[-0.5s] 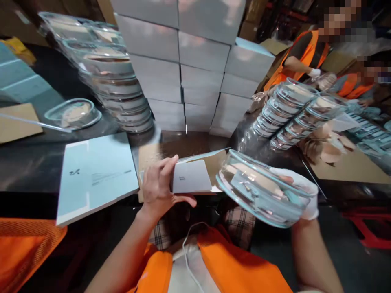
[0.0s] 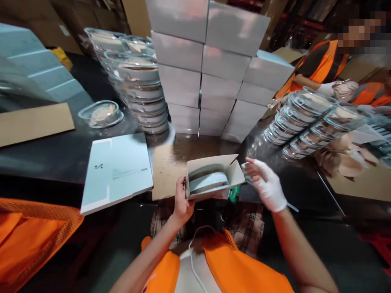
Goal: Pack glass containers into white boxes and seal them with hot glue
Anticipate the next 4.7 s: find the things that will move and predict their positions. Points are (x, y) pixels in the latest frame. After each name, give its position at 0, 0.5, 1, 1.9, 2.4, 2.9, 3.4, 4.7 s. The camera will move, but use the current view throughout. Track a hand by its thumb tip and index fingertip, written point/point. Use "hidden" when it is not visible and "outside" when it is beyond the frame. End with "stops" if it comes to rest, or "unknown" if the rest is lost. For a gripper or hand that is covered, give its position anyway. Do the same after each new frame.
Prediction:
green hot glue gun: (234, 194) (234, 194) (236, 175) (249, 189) (245, 183) (243, 177) (240, 173) (240, 173)
white cardboard box: (209, 180) (207, 181) (206, 183) (184, 197) (211, 185) (207, 192) (200, 199) (211, 209)
right hand: (251, 178)/(244, 160) (223, 177)/(225, 165) (234, 188)/(240, 192) (233, 205)/(226, 195) unknown

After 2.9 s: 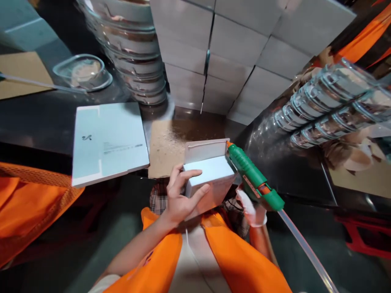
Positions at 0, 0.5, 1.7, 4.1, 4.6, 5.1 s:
white cardboard box: (209, 177) (201, 183) (210, 195) outside outside outside
stack of white boxes: (232, 55) (232, 55) (232, 55) (238, 34) (245, 18) (242, 25)
left hand: (205, 184)/(198, 175) (191, 182)/(186, 173) (201, 181)/(200, 180) (203, 92)/(192, 83) (208, 79)/(201, 67) unknown

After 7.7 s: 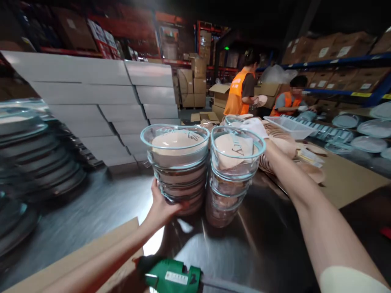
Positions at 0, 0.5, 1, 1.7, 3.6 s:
stacks of glass containers: (208, 171) (228, 179) (211, 185) stops
lidded glass container: (176, 145) (197, 146) (184, 145) stops
left hand: (184, 200)/(156, 174) (202, 202)/(171, 179) unknown

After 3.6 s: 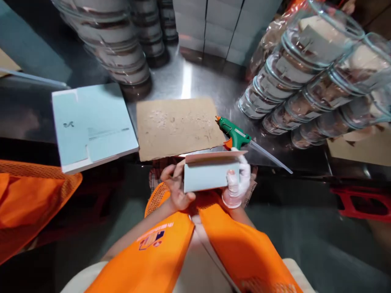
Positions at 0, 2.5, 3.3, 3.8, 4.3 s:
white cardboard box: (212, 172) (191, 152) (200, 157) (195, 174) (193, 138)

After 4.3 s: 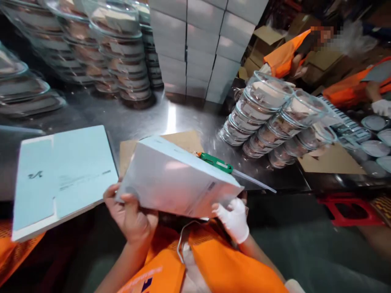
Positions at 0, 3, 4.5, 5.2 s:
green hot glue gun: (216, 163) (216, 163) (239, 186) (238, 174)
white cardboard box: (177, 179) (187, 183) (192, 197) (188, 197)
lidded glass container: (269, 88) (181, 192) hidden hidden
left hand: (120, 194)/(119, 188) (174, 223)/(167, 194) (189, 194)/(184, 186) (187, 201)/(182, 192)
right hand: (215, 207)/(213, 207) (213, 207)/(213, 169) (222, 205)/(220, 204) unknown

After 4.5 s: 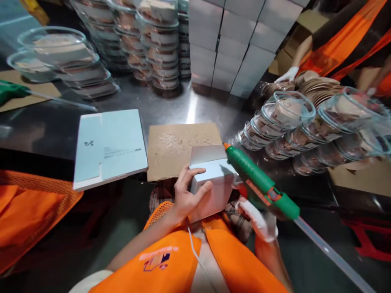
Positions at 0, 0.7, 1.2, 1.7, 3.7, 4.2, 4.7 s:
green hot glue gun: (260, 181) (260, 170) (260, 164) (237, 164) (238, 159) stops
white cardboard box: (211, 183) (207, 183) (204, 183) (207, 185) (193, 100) stops
flat white box blank: (111, 147) (111, 147) (111, 147) (111, 147) (111, 147) (100, 138) (193, 193)
left hand: (208, 181)/(204, 172) (206, 186)/(202, 177) (195, 180)/(191, 173) (197, 183)/(193, 174) (179, 98)/(166, 95) (82, 140)/(62, 142) (171, 194)/(175, 187)

